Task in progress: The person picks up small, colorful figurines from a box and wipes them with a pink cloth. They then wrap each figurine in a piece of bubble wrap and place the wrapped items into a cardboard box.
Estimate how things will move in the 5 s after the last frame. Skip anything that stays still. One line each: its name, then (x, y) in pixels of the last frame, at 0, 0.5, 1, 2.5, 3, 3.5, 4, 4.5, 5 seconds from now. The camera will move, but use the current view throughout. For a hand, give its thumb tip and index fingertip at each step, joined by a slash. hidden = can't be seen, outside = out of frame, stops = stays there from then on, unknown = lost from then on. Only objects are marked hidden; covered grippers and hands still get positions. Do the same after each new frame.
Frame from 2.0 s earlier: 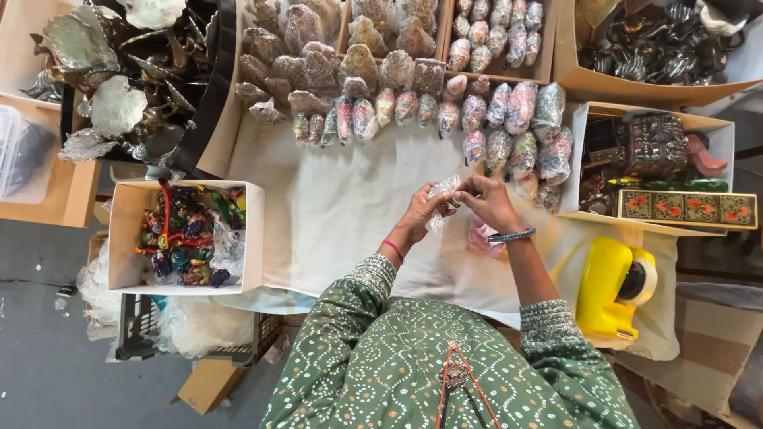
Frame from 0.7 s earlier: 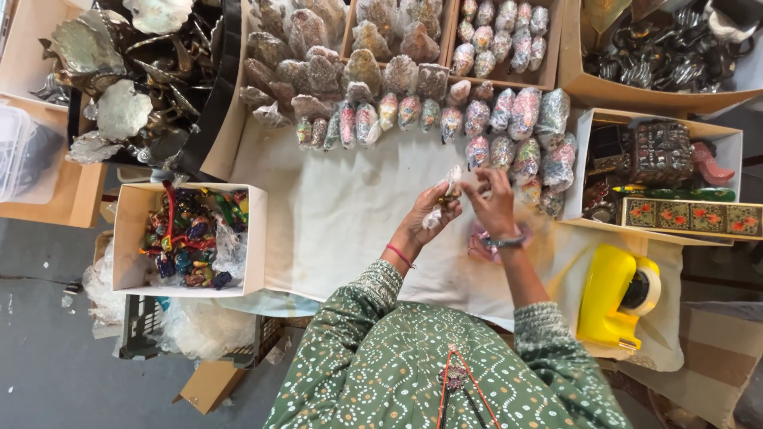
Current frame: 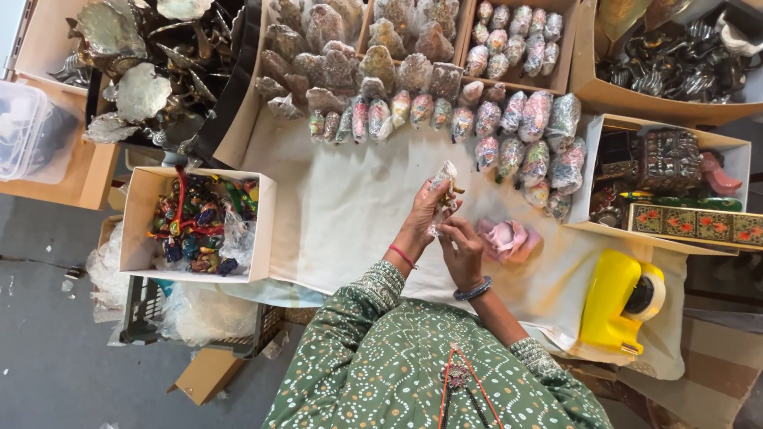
small figurine in bubble wrap: (445, 194) (446, 200) (456, 207) (454, 212) (451, 211) (452, 211) (453, 205) stops
left hand: (444, 181)/(447, 179) (445, 190)/(446, 184) (451, 197)/(457, 200) (456, 206)/(455, 207) (454, 205)/(452, 202) (448, 201)/(451, 201) (447, 200)/(453, 201) (432, 191)/(447, 196) (439, 195)/(455, 199)
right hand: (439, 232)/(439, 226) (464, 221)/(460, 214) (472, 210)/(476, 205) (474, 212)/(477, 210) (460, 217)/(462, 212) (463, 229)/(457, 217) (451, 223)/(456, 213) (474, 225)/(476, 215) (459, 218)/(461, 212)

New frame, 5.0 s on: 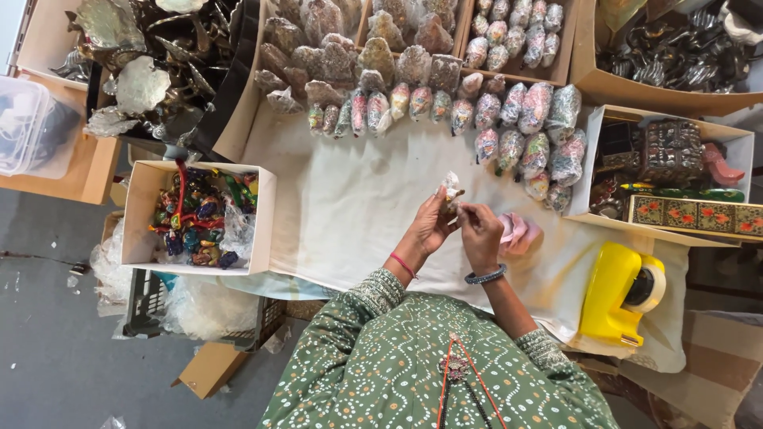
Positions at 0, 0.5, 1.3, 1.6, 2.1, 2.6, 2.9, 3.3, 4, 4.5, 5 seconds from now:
small figurine in bubble wrap: (451, 195) (452, 192) (462, 204) (467, 208) (468, 210) (466, 212) (466, 212) (464, 209) (461, 206) (464, 200) (461, 207)
left hand: (440, 187)/(455, 191) (442, 187)/(447, 191) (459, 193)/(463, 202) (447, 188)/(466, 201) (470, 206)/(466, 220) (458, 207)/(469, 210) (460, 206)/(463, 202) (454, 206)/(454, 201) (455, 209)/(459, 204) (454, 205)/(457, 199) (449, 210)/(452, 203)
right hand: (460, 209)/(462, 204) (443, 220)/(444, 207) (460, 210)/(466, 177) (468, 211)/(471, 185) (465, 220)/(467, 191) (468, 222)/(471, 188) (466, 218)/(470, 193) (463, 217)/(461, 204) (473, 218)/(468, 202) (640, 287)/(645, 281) (645, 312)/(646, 312)

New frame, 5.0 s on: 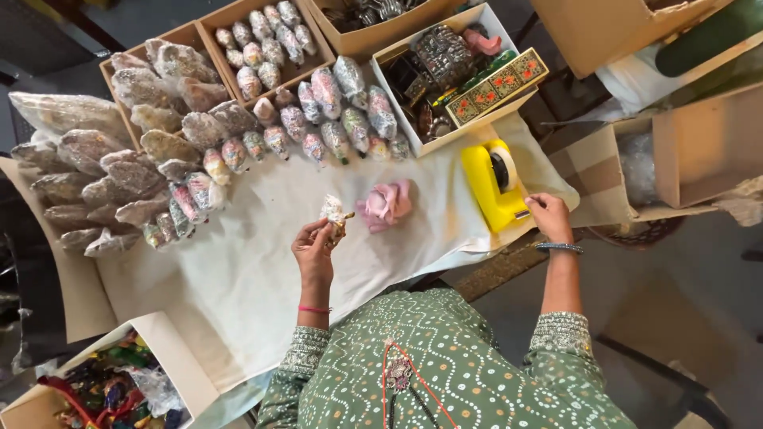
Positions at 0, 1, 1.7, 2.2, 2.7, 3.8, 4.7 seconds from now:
small figurine in bubble wrap: (334, 218) (337, 213) (344, 209) (339, 217) (337, 217) (341, 218) (351, 218)
strip of clear tape: hidden (532, 219) (480, 226) (347, 216) (342, 216) hidden hidden
left hand: (326, 227)/(325, 220) (329, 222)/(328, 217) (341, 219)/(339, 212) (344, 224)/(339, 220) (343, 223)/(334, 220) (346, 223)/(342, 215) (349, 224)/(352, 215)
right hand: (527, 198)/(529, 197) (535, 218)/(534, 221) (478, 222)/(478, 224) (350, 217)/(353, 213) (344, 215)/(348, 214) (346, 224)/(352, 216) (347, 230)/(351, 226)

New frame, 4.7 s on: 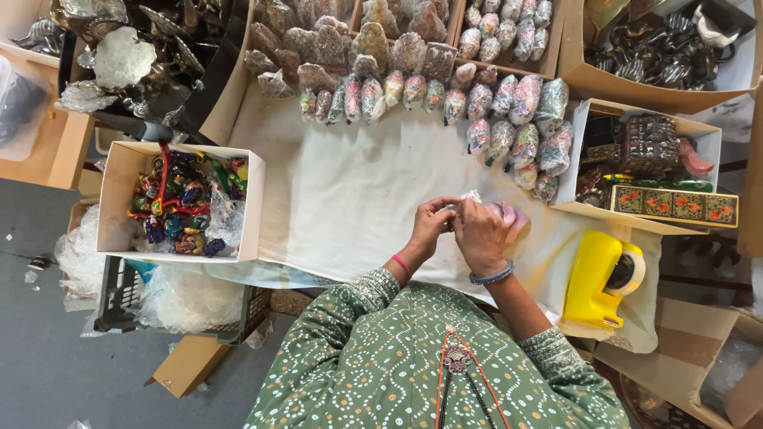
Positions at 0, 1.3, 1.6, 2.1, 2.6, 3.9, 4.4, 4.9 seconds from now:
small figurine in bubble wrap: (464, 206) (460, 205) (460, 204) (463, 205) (454, 192) (504, 94) (511, 23) (507, 27)
left hand: (455, 209)/(462, 203) (449, 201)/(450, 191) (448, 200)/(451, 192) (452, 213)/(457, 166) (410, 212)/(402, 193) (381, 184)/(365, 167) (381, 188)/(365, 170) (379, 191)/(362, 170)
right hand: (457, 214)/(463, 214) (462, 214)/(465, 200) (457, 216)/(464, 194) (460, 215)/(470, 185) (450, 196)/(460, 188) (507, 113)/(516, 110) (519, 39)/(531, 41) (519, 43)/(527, 45)

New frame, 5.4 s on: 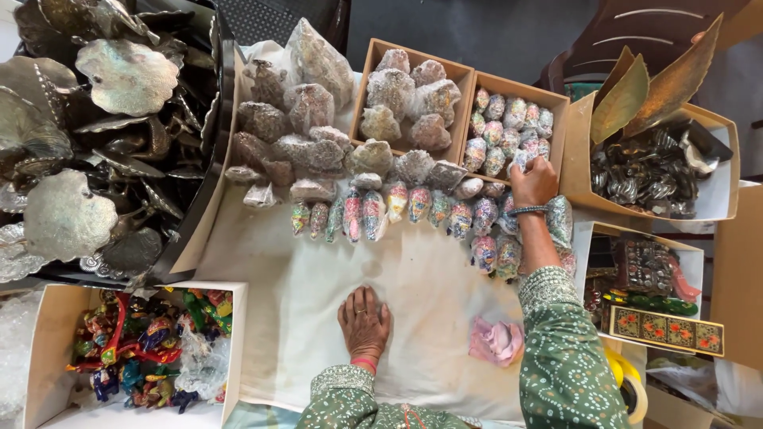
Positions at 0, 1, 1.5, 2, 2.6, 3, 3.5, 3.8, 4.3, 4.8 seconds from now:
pink cloth: (496, 341) (496, 341) (496, 341) (496, 341) (496, 341) (464, 334) (490, 301) (492, 305) (379, 350) (392, 257)
left hand: (385, 307)/(367, 287) (386, 306)/(368, 286) (388, 307)/(371, 287) (388, 305)/(371, 285) (390, 302)/(372, 282) (383, 303)/(365, 285) (344, 350)/(341, 339) (338, 376)/(334, 365) (333, 394)/(329, 383) outside/(283, 420)
right hand: (517, 165)/(529, 168) (514, 168)/(526, 165) (510, 166)/(526, 150) (507, 170)/(525, 171) (485, 290)/(492, 285) (464, 348)/(466, 330) (472, 317)/(497, 295) (473, 323)/(493, 305) (385, 361)/(376, 352) (386, 268)/(385, 253)

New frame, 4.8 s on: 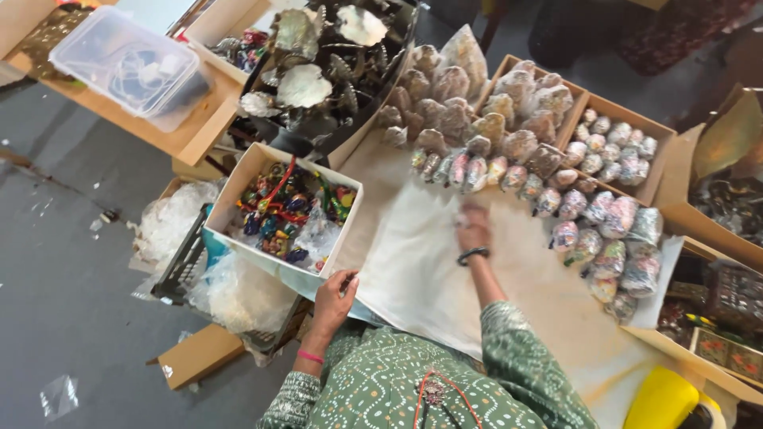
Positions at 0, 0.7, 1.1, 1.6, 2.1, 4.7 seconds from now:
pink cloth: (469, 217) (522, 272) (520, 267) (519, 265) (521, 261) hidden
left hand: (357, 282)/(355, 273) (277, 217)/(276, 215) (320, 230)/(311, 212) (325, 232)/(321, 236) (294, 196)/(282, 188) (250, 176)/(246, 180)
right hand: (462, 221)/(465, 207) (516, 277)/(531, 269) (517, 277)/(529, 271) (517, 275)/(529, 269) (517, 270)/(529, 265) unknown

